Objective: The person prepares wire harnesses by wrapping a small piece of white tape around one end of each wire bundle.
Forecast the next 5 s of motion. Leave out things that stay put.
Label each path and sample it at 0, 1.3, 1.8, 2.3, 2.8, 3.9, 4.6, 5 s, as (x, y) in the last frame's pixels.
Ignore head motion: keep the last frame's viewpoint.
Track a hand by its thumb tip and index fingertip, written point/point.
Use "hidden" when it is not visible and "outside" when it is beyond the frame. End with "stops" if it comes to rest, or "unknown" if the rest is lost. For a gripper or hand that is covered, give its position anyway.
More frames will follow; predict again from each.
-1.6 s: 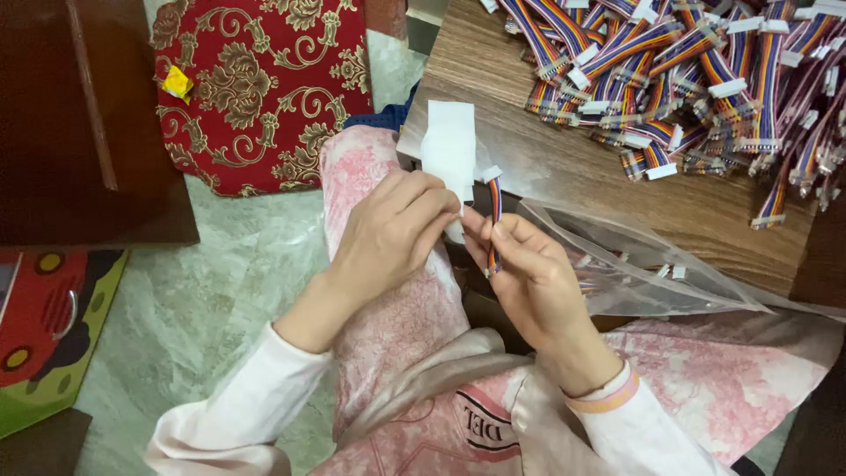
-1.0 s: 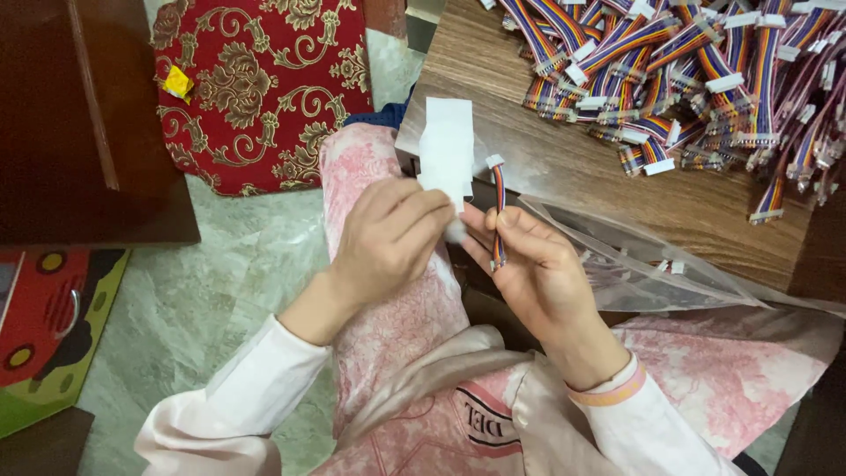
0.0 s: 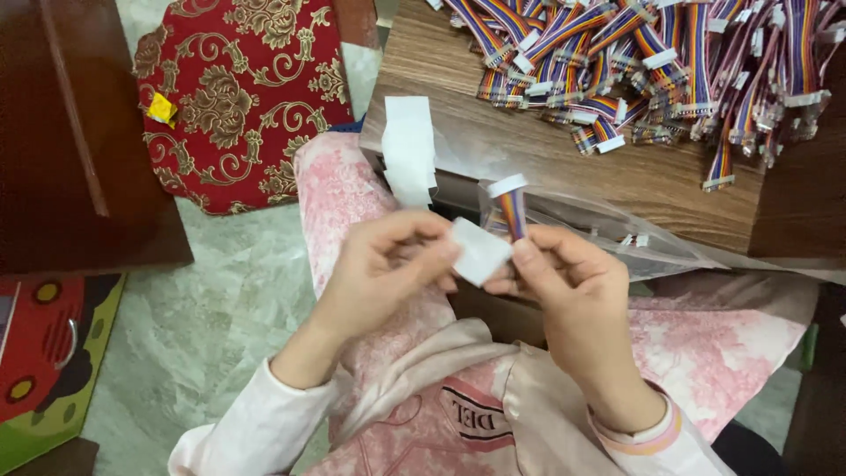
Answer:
rainbow ribbon wire harness: (514, 227) (512, 289) (514, 297) (522, 297) hidden hidden hidden hidden
small white tape piece: (478, 251) (502, 285) (499, 294) (508, 294) hidden hidden hidden hidden
rainbow ribbon wire harness: hidden hidden hidden hidden hidden (545, 205) (501, 230) (462, 302)
left hand: (451, 256)/(459, 240) (488, 299)/(495, 298) (488, 305)/(491, 303) (490, 294)/(501, 278) outside (514, 210)/(534, 142) (480, 237)/(494, 181) (463, 311)/(461, 309)
right hand: (524, 255)/(512, 234) (511, 309)/(533, 301) (517, 311)/(513, 296) (526, 311)/(511, 291) (643, 283)/(754, 180) (559, 240)/(538, 219) (522, 259)/(495, 260) (479, 320)/(454, 326)

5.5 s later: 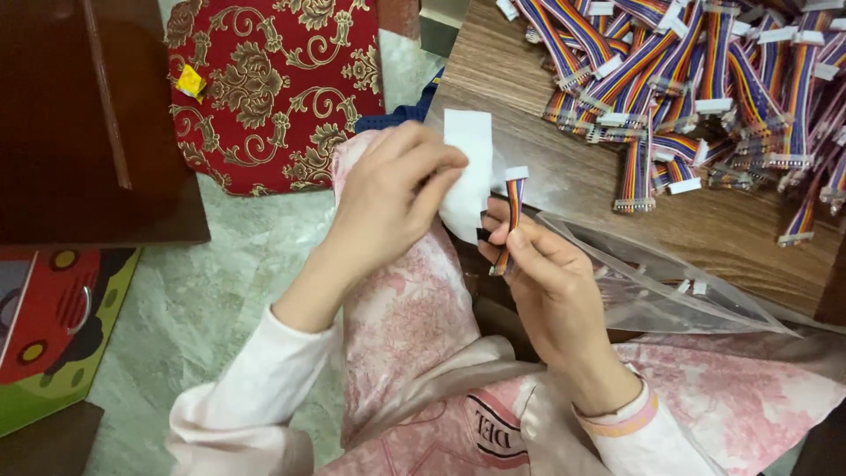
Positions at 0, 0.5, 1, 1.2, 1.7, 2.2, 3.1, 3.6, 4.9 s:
rainbow ribbon wire harness: (512, 221) (514, 219) (510, 221) (510, 221) (507, 222) (509, 225) (514, 228) (502, 184) (520, 226)
left hand: (454, 174)/(457, 166) (467, 173)/(474, 163) (465, 165)/(465, 163) (470, 176)/(463, 174) (465, 170)/(464, 164) (465, 171)/(465, 162) (454, 173)/(445, 173) (445, 198)/(449, 185) (522, 254)/(503, 255)
right hand: (517, 236)/(496, 245) (517, 235)/(497, 232) (514, 237)/(492, 232) (514, 234)/(490, 236) (512, 233)/(489, 236) (513, 237)/(490, 239) (518, 242)/(493, 242) (505, 203)/(485, 202) (529, 266)/(517, 238)

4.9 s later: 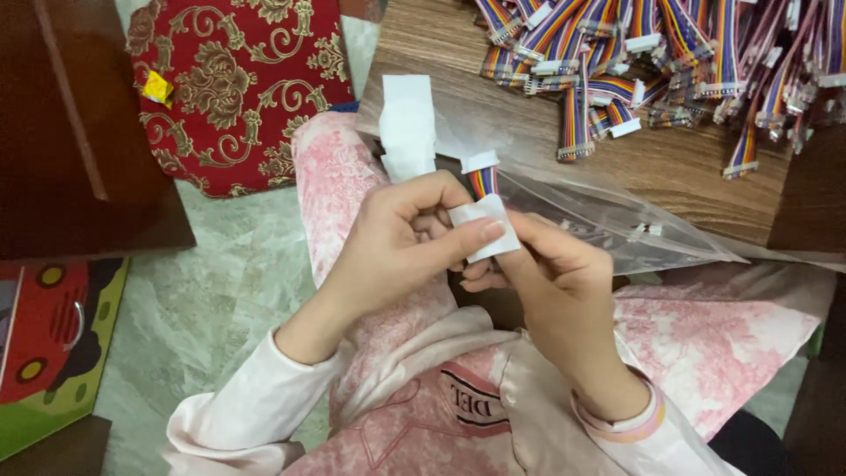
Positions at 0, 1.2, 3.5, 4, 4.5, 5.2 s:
rainbow ribbon wire harness: (575, 118) (575, 118) (575, 118) (637, 127) (526, 167) (486, 205)
left hand: (488, 234)/(469, 237) (463, 187)/(458, 147) unknown
right hand: (500, 246)/(486, 218) (515, 249)/(516, 234) (600, 186)/(611, 150) (645, 185)/(684, 133) (555, 214)/(564, 188) (504, 244)/(500, 221)

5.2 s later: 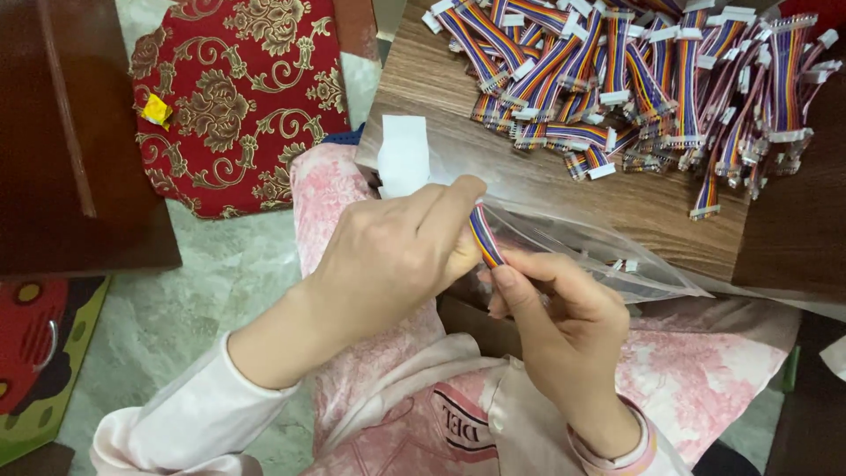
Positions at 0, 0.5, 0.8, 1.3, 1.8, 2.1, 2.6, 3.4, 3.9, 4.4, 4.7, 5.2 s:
rainbow ribbon wire harness: (486, 243) (486, 250) (492, 250) (482, 253) (473, 292) (475, 247) (469, 214) (467, 215) (487, 259) (510, 246) (498, 246) (488, 237)
small white tape piece: hidden hidden hidden hidden hidden hidden (439, 223) (431, 209) (445, 270) (488, 265) (491, 263) (483, 243)
left hand: (467, 218)/(472, 180) (467, 222)/(463, 206) (451, 231)/(467, 195) (454, 239)/(468, 197) (465, 298)/(461, 299) (415, 250)/(421, 230) (441, 201)/(437, 200) (434, 236)/(429, 233) (445, 268)/(435, 249) (472, 274)/(471, 273) (491, 272)/(483, 277) (493, 259)/(478, 266)
right hand: (501, 279)/(498, 256) (502, 284)/(502, 264) (510, 276)/(507, 254) (511, 277)/(501, 270) (483, 313)/(465, 313) (476, 263)/(464, 275) (474, 217)/(463, 228) (474, 218)/(466, 226) (496, 269)/(478, 271) (515, 268)/(504, 246) (501, 280)/(488, 247) (510, 280)/(510, 260)

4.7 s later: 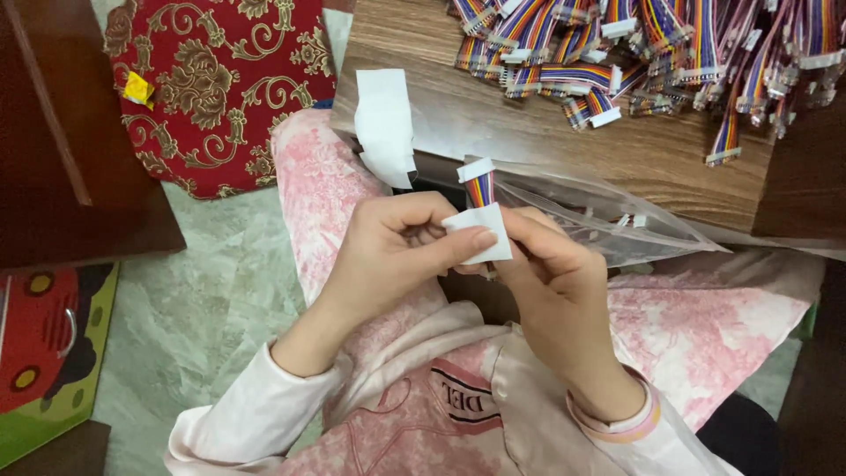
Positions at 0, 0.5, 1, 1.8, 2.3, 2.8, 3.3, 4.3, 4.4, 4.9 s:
rainbow ribbon wire harness: (482, 214) (471, 206) (460, 261) (480, 285) (485, 268) hidden hidden hidden hidden hidden
small white tape piece: (478, 234) (468, 212) (472, 239) (489, 285) (489, 266) hidden hidden hidden hidden hidden
rainbow ribbon wire harness: hidden hidden hidden hidden hidden hidden hidden (539, 189) (533, 196) (503, 206)
left hand: (478, 243)/(470, 250) (479, 229)/(463, 238) (457, 284)/(473, 266) (466, 295)/(472, 286) (477, 282)/(481, 260) outside (630, 85)/(625, 32) (517, 145)/(561, 131) (507, 159)/(542, 130) (474, 161)/(480, 129)
right hand: (491, 251)/(475, 217) (500, 251)/(499, 229) (491, 285)/(495, 271) (508, 305)/(503, 288) (515, 286)/(502, 265) (610, 263)/(653, 192) (629, 267)/(656, 204) (550, 225)/(513, 213) (539, 229)/(513, 211) (503, 236)/(497, 201)

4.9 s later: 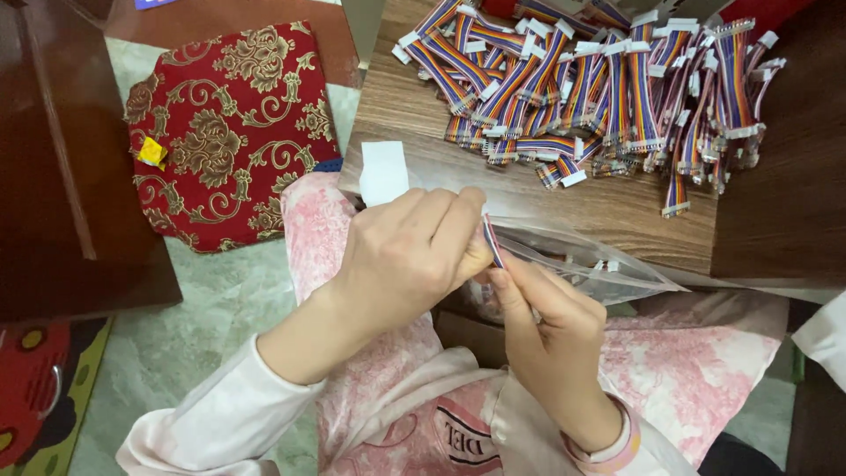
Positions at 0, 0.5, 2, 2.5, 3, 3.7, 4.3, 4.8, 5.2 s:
rainbow ribbon wire harness: (496, 251) (479, 260) (516, 198) (512, 191) (511, 193) (498, 192) (492, 191) (481, 186) (484, 177)
left hand: (470, 212)/(476, 187) (457, 241)/(455, 207) (418, 208)/(424, 201) (403, 256)/(412, 220) (385, 198)/(377, 196) (377, 195)/(377, 204) (391, 213)/(375, 175) (433, 289)/(438, 277) (402, 187)/(402, 181)
right hand: (496, 277)/(490, 247) (496, 280)/(469, 279) (518, 216)/(502, 211) (518, 205)/(502, 205) (516, 206)/(502, 208) (504, 204)/(488, 204) (494, 206)/(478, 205) (482, 198)/(468, 199) (488, 187)/(475, 196)

